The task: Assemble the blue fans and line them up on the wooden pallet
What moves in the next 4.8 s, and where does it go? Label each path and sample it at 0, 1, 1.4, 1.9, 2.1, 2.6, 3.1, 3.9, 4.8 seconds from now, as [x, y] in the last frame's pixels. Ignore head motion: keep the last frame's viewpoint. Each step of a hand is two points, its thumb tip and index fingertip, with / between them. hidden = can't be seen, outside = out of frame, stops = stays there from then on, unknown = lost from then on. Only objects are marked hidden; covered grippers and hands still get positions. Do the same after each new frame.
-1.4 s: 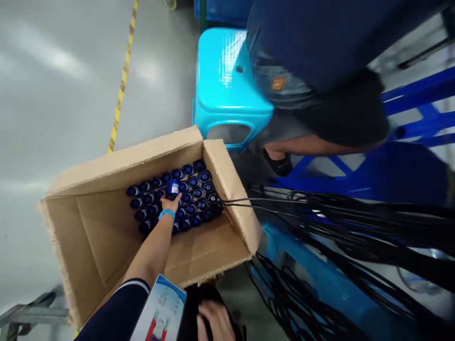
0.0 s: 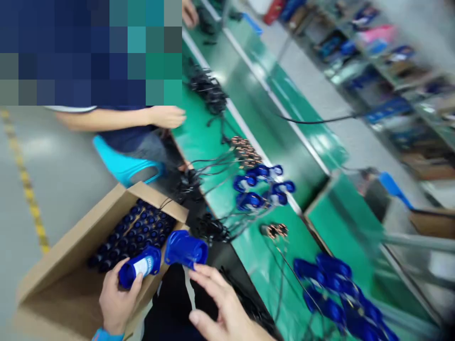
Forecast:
blue fan housing: [140, 267] [330, 215] [318, 214] [327, 216] [322, 225] [298, 238] [302, 242] [302, 246] [309, 243]
blue fan housing: [186, 250] [326, 223] [336, 231] [340, 233] [340, 233] [340, 233] [340, 233] [340, 233] [304, 219]
copper-wound stator with cord: [282, 230] [282, 230] [282, 230] [291, 230] [339, 253] [310, 241] [300, 239] [304, 247] [318, 245]
left hand: [138, 274]/[130, 261] [337, 223]/[330, 201] [324, 224]/[318, 202] [331, 226]/[330, 204] [324, 235]/[326, 219] [298, 243]/[302, 232] [297, 245]/[297, 233] [287, 254]/[289, 236] [293, 229]/[299, 214]
right hand: [195, 324]/[193, 277] [290, 224]/[294, 215] [316, 230]/[309, 223] [289, 240]/[288, 233] [346, 266]/[340, 254] [317, 253]/[312, 244] [311, 252]/[309, 247] [300, 247]/[306, 240] [275, 243]/[276, 234]

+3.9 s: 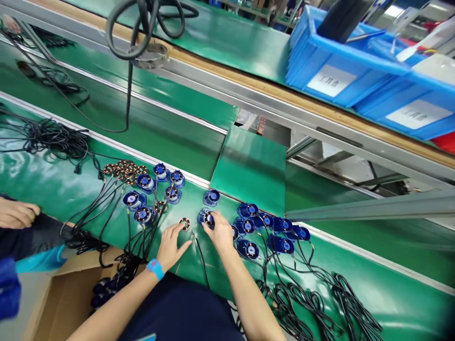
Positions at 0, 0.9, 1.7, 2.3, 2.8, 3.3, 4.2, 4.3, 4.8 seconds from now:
blue fan housing: [207, 219] [211, 212] [211, 212] [211, 212] [211, 212] [211, 212] [218, 221] [219, 221] [219, 225]
blue fan housing: [212, 198] [186, 203] [188, 233] [194, 230] [202, 221] [193, 226] [206, 219] [207, 219] [201, 225]
copper-wound stator with cord: [209, 218] [213, 211] [213, 211] [213, 211] [213, 211] [213, 211] [219, 221] [221, 221] [220, 225]
copper-wound stator with cord: [184, 224] [186, 228] [190, 230] [194, 228] [203, 221] [194, 227] [200, 226] stops
left hand: [189, 238]/[186, 222] [186, 214]/[186, 199] [190, 238]/[192, 219] [194, 234]/[197, 223] [204, 231]/[202, 215] [198, 227]/[197, 217] [208, 229]/[222, 224] [208, 231]/[223, 225] [149, 270]/[146, 261]
right hand: [205, 221]/[210, 211] [184, 233]/[184, 224] [189, 241]/[191, 229] [205, 282]/[199, 290] [201, 280]/[195, 284] [214, 296]/[207, 305] [212, 308]/[213, 297] [206, 300]/[205, 289] [155, 271]/[153, 268]

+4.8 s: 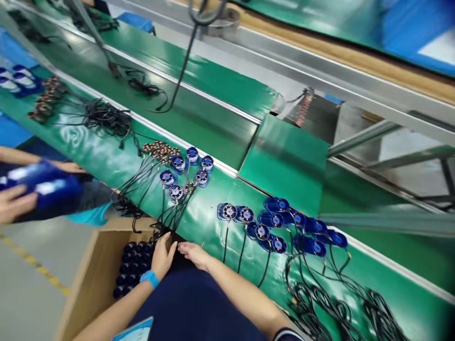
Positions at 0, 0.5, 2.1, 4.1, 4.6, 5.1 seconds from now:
copper-wound stator with cord: [190, 189] [190, 189] [197, 208] [197, 227] [227, 297] [241, 273]
blue fan housing: hidden hidden hidden hidden [204, 191] [251, 167]
blue fan housing: hidden hidden hidden hidden [220, 177] [270, 162]
left hand: [176, 243]/[173, 235] [175, 240]/[174, 245] [176, 242]/[173, 228] unknown
right hand: [180, 245]/[178, 243] [171, 257]/[175, 240] [200, 215]/[197, 220] [198, 235]/[203, 230] [228, 314]/[227, 301] [230, 279]/[233, 272]

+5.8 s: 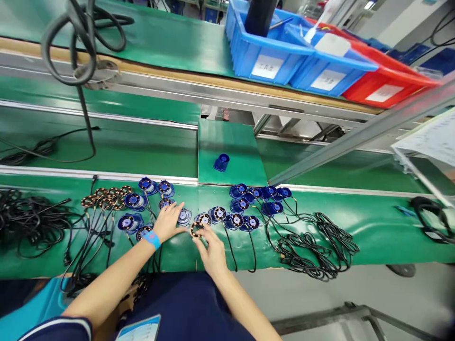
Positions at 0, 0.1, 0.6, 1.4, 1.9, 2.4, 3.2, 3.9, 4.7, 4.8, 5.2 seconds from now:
blue fan housing: [218, 215] [218, 215] [218, 215] [218, 215] [218, 215] [218, 215] [218, 215] [218, 215] [228, 242] [250, 266] outside
blue fan housing: [203, 221] [203, 221] [203, 221] [203, 221] [203, 221] [203, 222] [200, 228] [199, 228] [207, 243] [220, 262] outside
copper-wound stator with cord: [219, 213] [219, 213] [219, 213] [219, 213] [219, 213] [219, 213] [219, 213] [219, 213] [231, 243] [254, 270] outside
copper-wound stator with cord: [204, 220] [204, 220] [204, 220] [204, 220] [204, 220] [204, 220] [201, 226] [200, 227] [207, 244] [221, 264] outside
copper-wound stator with cord: [196, 229] [191, 225] [186, 233] [188, 227] [189, 234] [194, 224] hidden hidden hidden hidden hidden
blue fan housing: [183, 217] [183, 220] [185, 234] [187, 229] [187, 234] [193, 225] hidden hidden hidden hidden hidden
assembled blue fan with cord: [234, 221] [234, 221] [234, 221] [234, 221] [234, 221] [232, 220] [233, 238] [230, 223] [238, 245] [261, 276] outside
left hand: [184, 225]/[184, 206] [184, 228]/[186, 209] [185, 239]/[187, 223] [191, 233]/[187, 223] [191, 235]/[188, 225] [202, 231]/[201, 227] [196, 234]/[196, 231] [195, 235]/[196, 230] [200, 250]/[200, 248] [208, 265]/[212, 265] [350, 340]/outside
right hand: [196, 240]/[194, 235] [192, 235]/[190, 230] [186, 241]/[184, 231] [202, 291]/[198, 307] [218, 277]/[212, 277] [233, 225]/[232, 214] [238, 240]/[226, 228] [238, 224]/[227, 213] [230, 255]/[230, 248] [246, 281]/[249, 274] outside

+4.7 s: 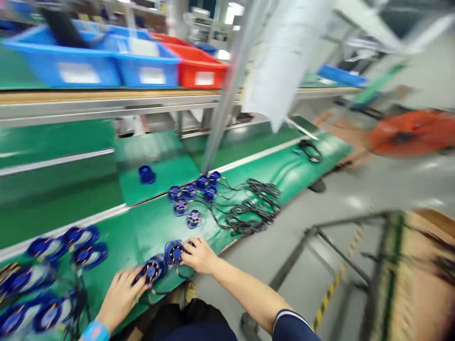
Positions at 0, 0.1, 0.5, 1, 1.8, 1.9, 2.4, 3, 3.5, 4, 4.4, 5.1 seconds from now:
blue fan housing: [174, 253] [211, 266] outside hidden outside outside outside outside stops
blue fan housing: [154, 269] [176, 278] [284, 285] hidden outside outside outside outside stops
copper-wound stator with cord: [176, 253] [213, 268] outside outside outside outside outside outside stops
copper-wound stator with cord: [151, 271] [173, 281] [287, 284] hidden outside outside outside outside stops
assembled blue fan with cord: [189, 249] [216, 265] outside hidden outside outside outside outside outside stops
bundle of black power cords: hidden outside outside outside outside outside outside outside outside [447, 253] [451, 241] outside
left hand: [147, 282]/[148, 279] [161, 292]/[167, 289] [275, 272]/[285, 278] unknown
right hand: [182, 265]/[182, 256] [202, 280]/[205, 271] [348, 329]/[352, 322] unknown

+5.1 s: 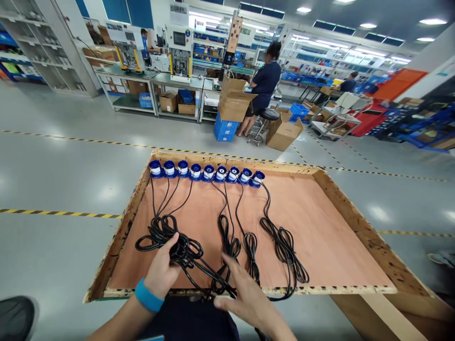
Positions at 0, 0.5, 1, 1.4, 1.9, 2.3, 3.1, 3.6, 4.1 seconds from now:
bundle of black power cords: [174, 246] [168, 221] [183, 138] [181, 156] [183, 162] [178, 162] [192, 157] [198, 160] [194, 161]
left hand: [179, 234]/[179, 233] [176, 237]/[179, 221] [173, 154]/[162, 134] [164, 151]/[164, 152] [167, 157]/[164, 161] [167, 154]/[164, 158] [158, 156]/[156, 158] [190, 150]/[189, 153] [205, 209]/[208, 208]
right hand: [213, 299]/[216, 256] [191, 236]/[187, 219] [198, 131]/[201, 137] [196, 150]/[198, 156] [197, 165]/[198, 152] [195, 164]/[192, 159] [213, 151]/[208, 153] [211, 159]/[213, 159] [225, 176]/[225, 178]

